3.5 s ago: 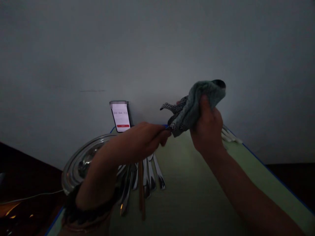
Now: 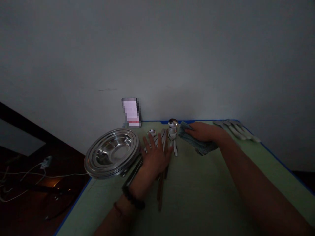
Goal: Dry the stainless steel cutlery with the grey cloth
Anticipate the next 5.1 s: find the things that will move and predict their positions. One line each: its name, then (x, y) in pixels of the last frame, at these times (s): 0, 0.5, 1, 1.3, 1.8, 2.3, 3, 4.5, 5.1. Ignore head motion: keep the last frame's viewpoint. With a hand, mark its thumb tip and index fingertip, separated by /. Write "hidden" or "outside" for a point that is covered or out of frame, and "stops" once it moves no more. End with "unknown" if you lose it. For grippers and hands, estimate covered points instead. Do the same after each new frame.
grey cloth: (197, 139) (201, 139) (207, 131) (203, 131) (195, 138) (186, 132) (185, 131) (170, 132) (199, 127)
round steel spoon: (180, 127) (184, 127) (189, 118) (180, 119) (171, 120) (168, 119) (167, 114) (160, 118) (161, 116)
pair of wooden chopsticks: (162, 174) (168, 169) stops
left hand: (173, 147)/(160, 135) (175, 139)/(163, 132) (176, 134)/(167, 125) (175, 120)/(172, 133) (172, 104)/(168, 126) (158, 100)/(157, 115) (167, 101)/(167, 106) (163, 115)/(158, 126) (153, 106)/(150, 115)
right hand: (185, 130)/(186, 134) (189, 131)/(191, 133) (193, 123)/(195, 127) (189, 125)/(186, 129) (181, 131)/(180, 137) (176, 123)/(180, 132) (170, 123)/(175, 133) (163, 127)/(167, 124) (187, 124)/(185, 125)

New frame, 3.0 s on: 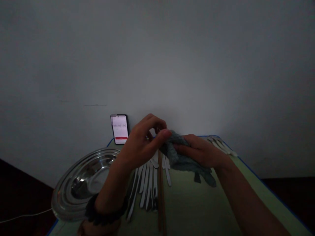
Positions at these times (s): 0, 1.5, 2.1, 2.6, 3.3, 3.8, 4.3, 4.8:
grey cloth: (186, 157) (167, 154) (190, 148) (167, 178) stops
round steel spoon: (167, 139) (156, 140) (159, 137) (173, 135) (214, 134) (214, 138) (218, 142) (216, 144)
left hand: (169, 130)/(166, 132) (159, 136)/(153, 147) (150, 127)/(146, 135) (160, 126)/(156, 132) (192, 155)/(190, 156) (188, 161)/(186, 162) stops
right hand: (171, 148)/(174, 157) (160, 149)/(162, 145) (181, 144)/(178, 145) (181, 152)/(173, 131) (213, 136)/(214, 137) (213, 141)/(214, 141) (214, 143)/(215, 143) (214, 142)/(215, 140)

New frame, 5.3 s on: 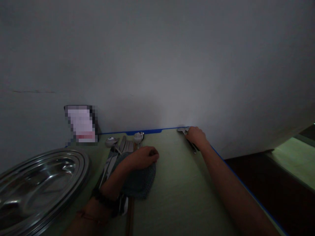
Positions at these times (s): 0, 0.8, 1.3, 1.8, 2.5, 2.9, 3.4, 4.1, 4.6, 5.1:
grey cloth: (139, 178) (139, 178) (139, 178) (139, 178) (139, 178) (139, 178) (127, 178) (146, 144) (148, 142) (150, 140)
left hand: (158, 157)/(158, 159) (159, 157)/(158, 159) (159, 157)/(158, 159) (159, 157)/(158, 159) (158, 157)/(158, 159) (156, 153)/(155, 153) (119, 148)/(122, 145) (140, 159)/(136, 146) (133, 154)/(131, 148) (140, 152)/(135, 145)
right hand: (187, 135)/(189, 132) (185, 136)/(187, 134) (185, 138)/(187, 135) (185, 138)/(187, 135) (186, 138)/(187, 135) (183, 137)/(185, 132) (146, 174)/(140, 172) (146, 151)/(148, 149) (151, 146)/(152, 147) (153, 142)/(154, 144)

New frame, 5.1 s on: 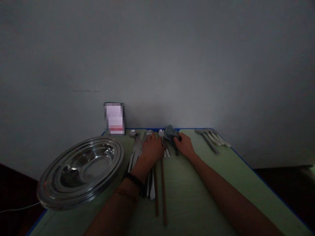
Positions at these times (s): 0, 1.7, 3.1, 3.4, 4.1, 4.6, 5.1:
grey cloth: (171, 135) (165, 138) (167, 137) (169, 132) (176, 116) (164, 106) (161, 119)
round steel spoon: hidden hidden (150, 143) (150, 127) (147, 121) (142, 117) (144, 120)
pair of wooden chopsticks: (159, 180) hidden (159, 174) stops

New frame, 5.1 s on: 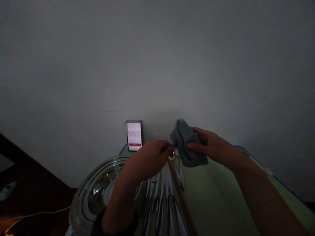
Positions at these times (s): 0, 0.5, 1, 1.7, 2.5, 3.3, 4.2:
grey cloth: (188, 144) (199, 149) (202, 130) (199, 153) (203, 150) (201, 137) (215, 131)
round steel spoon: (170, 146) (177, 146) (187, 144) (179, 153) (179, 151) (188, 151) (185, 145)
left hand: (174, 148)/(171, 161) (180, 151)/(174, 163) (185, 148)/(180, 160) (172, 158)/(168, 166) unknown
right hand: (188, 144)/(182, 130) (196, 143)/(191, 145) (207, 123)/(198, 125) (192, 149)/(195, 150) (199, 144)/(196, 143) (202, 127)/(198, 123) (220, 127)/(210, 120)

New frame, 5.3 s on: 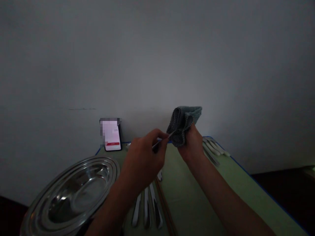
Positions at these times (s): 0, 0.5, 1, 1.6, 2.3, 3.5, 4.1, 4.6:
grey cloth: (183, 123) (173, 125) (165, 127) (167, 148) (167, 154) (175, 157) (166, 152) (174, 155)
round steel spoon: (168, 136) (161, 136) (167, 128) (151, 134) (154, 144) (161, 153) (163, 148) (157, 145)
left hand: (168, 140)/(167, 140) (164, 140)/(163, 139) (164, 134)/(157, 137) (145, 133)/(135, 150) (147, 134)/(144, 143) (148, 144)/(141, 162) (155, 138)/(148, 157) (140, 131)/(131, 153)
right hand: (190, 116)/(182, 117) (181, 118)/(174, 116) (170, 124)/(163, 124) (158, 148)/(158, 153) (161, 150)/(162, 157) (166, 156)/(170, 159) (158, 140)/(160, 150) (164, 151)/(167, 156)

